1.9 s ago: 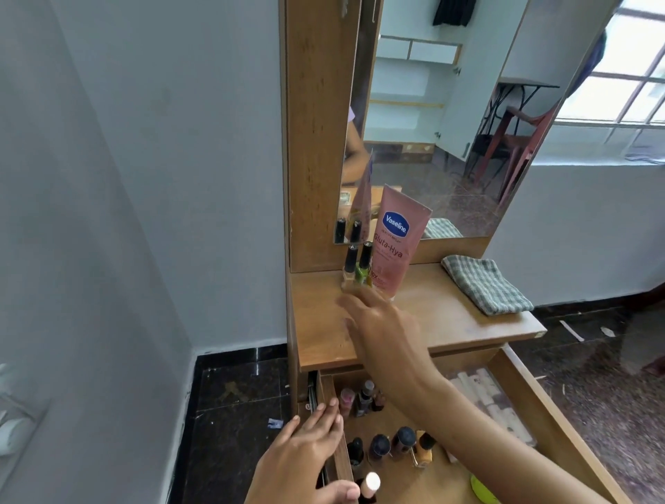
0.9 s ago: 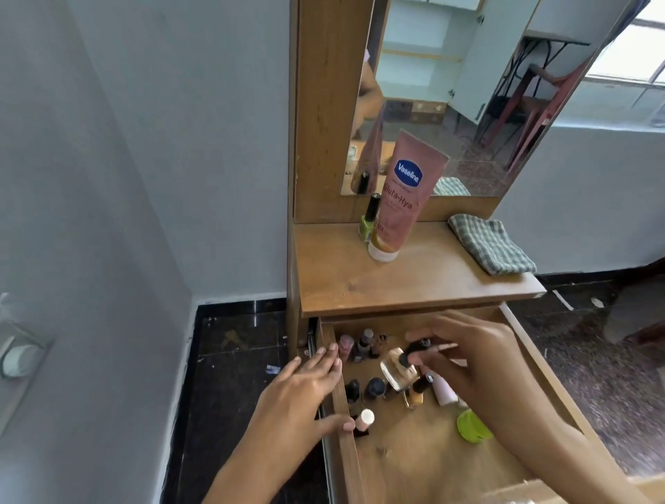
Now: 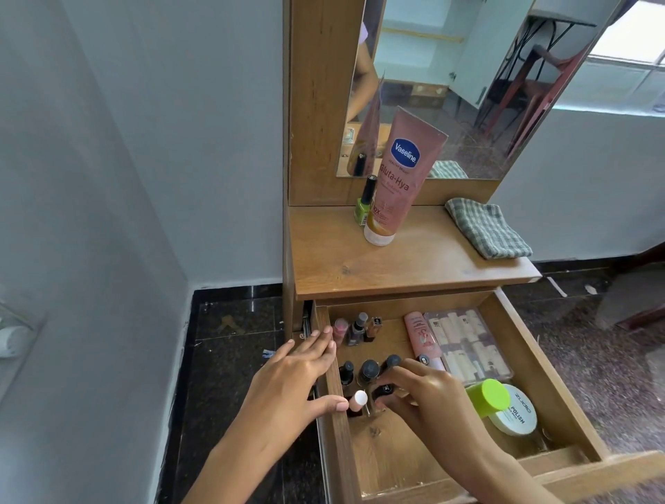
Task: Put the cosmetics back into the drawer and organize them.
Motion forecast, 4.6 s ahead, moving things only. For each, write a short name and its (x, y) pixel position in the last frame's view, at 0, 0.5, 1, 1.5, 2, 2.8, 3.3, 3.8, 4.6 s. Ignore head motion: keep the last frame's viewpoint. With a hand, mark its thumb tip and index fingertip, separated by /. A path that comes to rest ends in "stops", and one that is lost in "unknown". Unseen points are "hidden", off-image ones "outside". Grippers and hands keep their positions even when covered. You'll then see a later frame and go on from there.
pink Vaseline lotion tube: (400, 178) (400, 178) (400, 178) (400, 178) (409, 224) (426, 460) (414, 457) (405, 455) (421, 454)
left hand: (356, 390)/(341, 318) (356, 390)/(343, 319) (319, 365)/(344, 331) (310, 369)/(335, 338) (353, 394)/(347, 329) (360, 391)/(347, 317) stops
right hand: (379, 403)/(376, 388) (391, 345)/(394, 335) (334, 225)/(330, 205) (375, 207)/(409, 194) (407, 266)/(413, 231) (466, 448)/(427, 419) (438, 431)/(405, 415) (428, 440)/(394, 417) (399, 302)/(391, 289)

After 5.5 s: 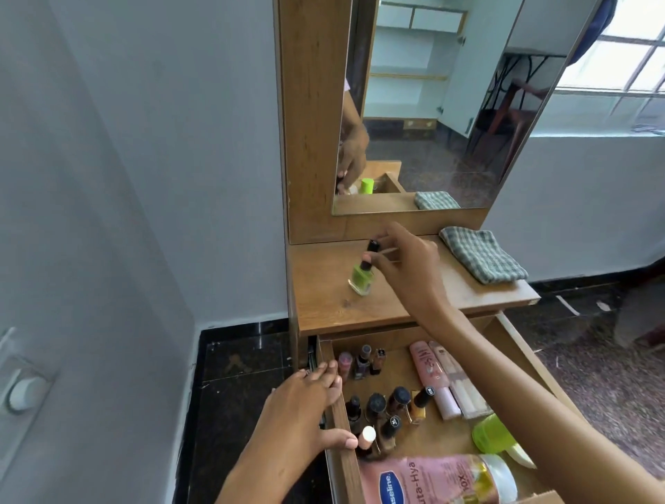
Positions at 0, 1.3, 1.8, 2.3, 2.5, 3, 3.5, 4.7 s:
green nail polish bottle with black cap: (363, 273) (412, 434) stops
orange nail polish bottle with black cap: (419, 405) (419, 405) (419, 405) (419, 405) (420, 402) (419, 396) (419, 397) (431, 424)
wooden drawer: (447, 426) (447, 426) (447, 426) (447, 426) (447, 426) (447, 426) (447, 426) (466, 466)
left hand: (364, 434)/(348, 359) (366, 426)/(352, 354) (366, 427)/(352, 355) (366, 429)/(350, 356) (365, 429)/(350, 355) (365, 429)/(351, 355) (366, 429)/(351, 356) outside
right hand: (367, 255)/(372, 244) (408, 438)/(420, 415) (409, 440)/(417, 415) (422, 405)/(428, 379) (426, 410)/(413, 380) (421, 397)/(414, 376) (420, 393)/(410, 373) outside

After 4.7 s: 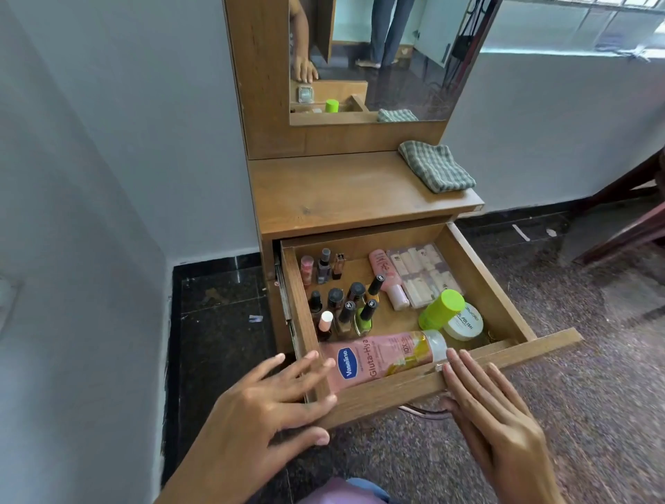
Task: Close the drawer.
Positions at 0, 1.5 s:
wooden drawer: (400, 320) (369, 250)
left hand: (335, 437)/(345, 400) (281, 249)/(281, 220)
right hand: (451, 402)/(444, 364) (373, 293)/(367, 260)

